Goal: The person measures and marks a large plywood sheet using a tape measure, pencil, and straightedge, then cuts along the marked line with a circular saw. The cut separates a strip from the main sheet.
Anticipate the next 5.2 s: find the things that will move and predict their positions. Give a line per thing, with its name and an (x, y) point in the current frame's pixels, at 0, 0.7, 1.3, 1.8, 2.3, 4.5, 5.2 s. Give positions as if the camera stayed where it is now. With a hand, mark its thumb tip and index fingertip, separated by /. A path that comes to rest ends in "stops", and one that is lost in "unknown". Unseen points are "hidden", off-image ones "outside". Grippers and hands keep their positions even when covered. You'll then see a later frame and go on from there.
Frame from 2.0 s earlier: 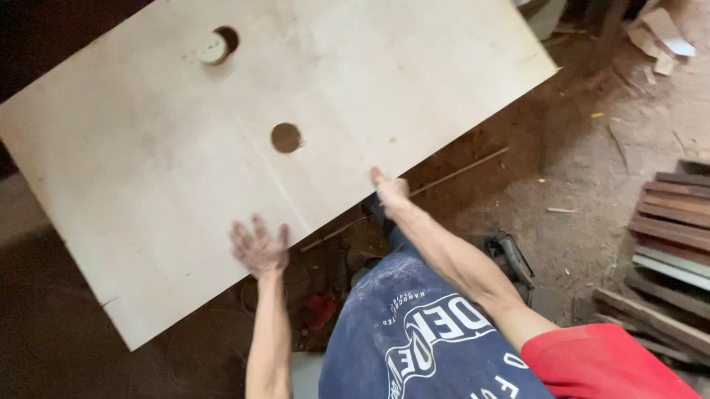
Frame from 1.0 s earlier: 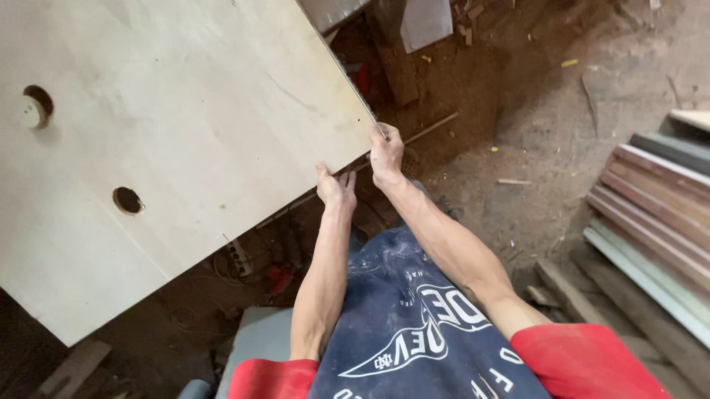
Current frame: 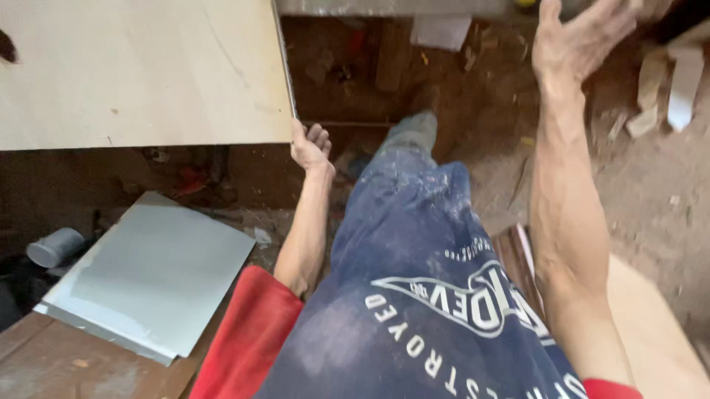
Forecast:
large plywood sheet with two holes: (139, 67) outside stops
yellow and black tape measure: (525, 3) (451, 153) (409, 279) (357, 235) (369, 175) (174, 231) (82, 246)
left hand: (292, 124)/(305, 125) (430, 157)/(452, 144) (407, 277)/(405, 262) (350, 232)/(355, 227) (362, 175)/(368, 173) (164, 222)/(170, 214) (94, 235)/(98, 226)
right hand: (547, 0)/outside (453, 183)/(445, 137) (405, 270)/(407, 263) (357, 190)/(363, 185) (376, 125)/(376, 113) outside (74, 234)/(86, 226)

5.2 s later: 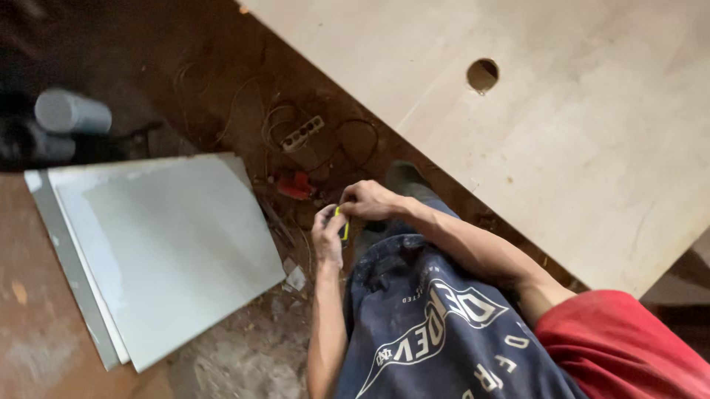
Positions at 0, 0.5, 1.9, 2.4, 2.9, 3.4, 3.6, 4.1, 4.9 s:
yellow and black tape measure: (341, 226) (267, 167) (161, 25) (207, 54) (213, 59) outside outside outside (192, 19)
black pencil: hidden hidden (253, 41) (253, 41) (256, 46) outside outside outside (261, 54)
left hand: (339, 217)/(336, 207) (274, 153)/(278, 157) (164, 4)/(169, 17) (208, 42)/(212, 51) (217, 48)/(218, 55) outside outside outside (217, 21)/(214, 24)
right hand: (344, 209)/(346, 206) (265, 106)/(271, 97) (215, 23)/(223, 28) (259, 64)/(264, 65) (261, 65)/(265, 70) outside outside outside (273, 73)/(268, 74)

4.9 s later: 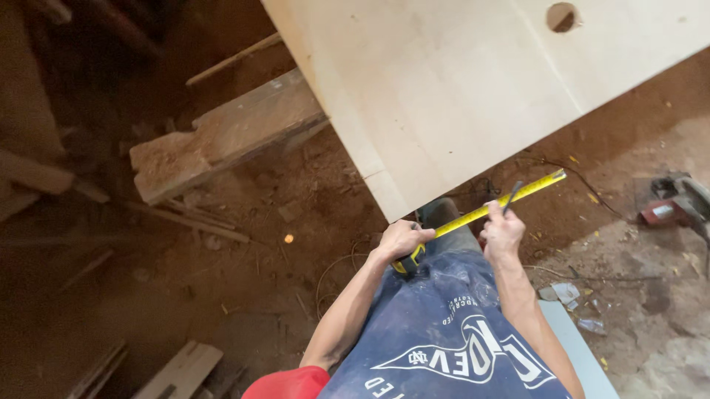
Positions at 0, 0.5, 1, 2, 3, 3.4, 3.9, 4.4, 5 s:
yellow and black tape measure: (409, 259) (436, 209) (607, 118) (607, 85) outside outside outside outside outside
black pencil: (510, 198) (581, 119) outside outside outside outside outside outside outside
left hand: (432, 234)/(420, 242) (478, 176)/(469, 186) (685, 56)/(666, 74) (684, 23)/(670, 42) outside outside outside outside outside
right hand: (491, 202)/(487, 208) (546, 129)/(544, 142) (687, 45)/(675, 60) outside/(708, 10) outside outside outside outside outside

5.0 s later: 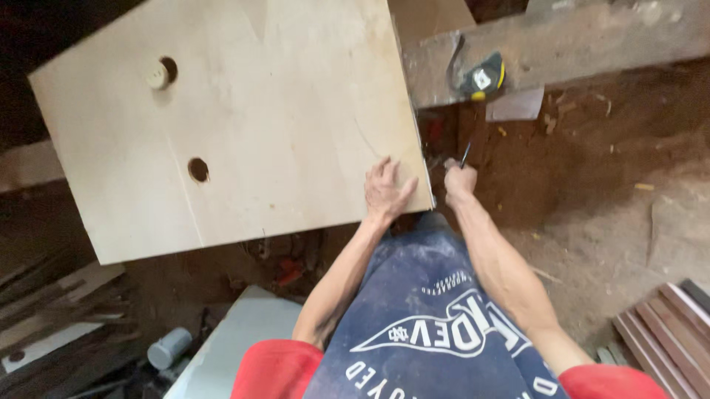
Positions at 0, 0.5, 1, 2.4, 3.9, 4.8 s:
yellow and black tape measure: (484, 76) hidden hidden (343, 212) (493, 205) (475, 155)
black pencil: (465, 156) hidden hidden (378, 200) (557, 179) hidden
white paper sheets with sketches: (515, 105) (515, 105) (515, 105) (515, 105) (515, 105) (529, 81)
left hand: (414, 183)/(396, 161) (389, 206)/(382, 196) (379, 195)/(381, 188) (347, 218)/(353, 212) (544, 181)/(529, 189) (504, 135)/(497, 143)

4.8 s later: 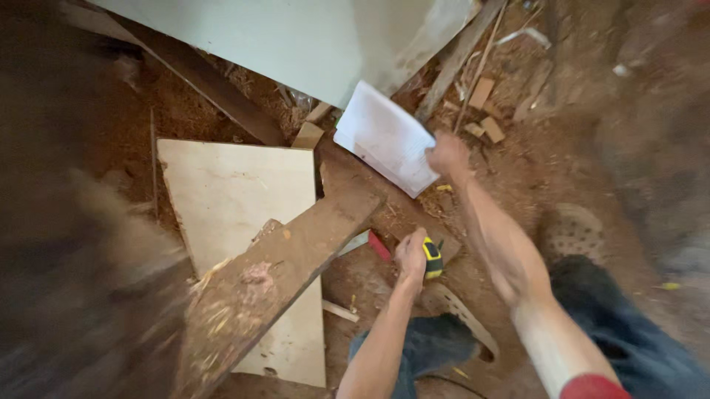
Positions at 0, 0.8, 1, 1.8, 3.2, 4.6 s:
yellow and black tape measure: (429, 257) outside outside outside outside outside
white paper sheets with sketches: (386, 139) hidden outside outside outside outside
left hand: (421, 227)/(428, 238) outside outside outside outside outside

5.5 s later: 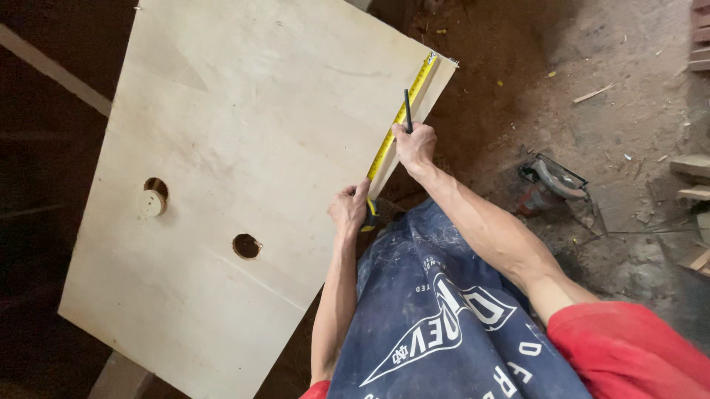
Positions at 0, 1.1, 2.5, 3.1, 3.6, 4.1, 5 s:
yellow and black tape measure: (367, 213) (362, 208) (322, 257) stops
black pencil: (408, 112) (399, 109) (351, 171) (355, 179) (341, 186) (339, 176) (329, 213)
left hand: (367, 180)/(362, 191) (360, 176)/(355, 190) (318, 252)/(322, 262) stops
right hand: (395, 125)/(400, 135) (390, 122)/(394, 133) (336, 187)/(337, 177) (341, 195)/(340, 188) (333, 206)/(332, 203) (334, 196)/(333, 195) (326, 233)/(326, 231)

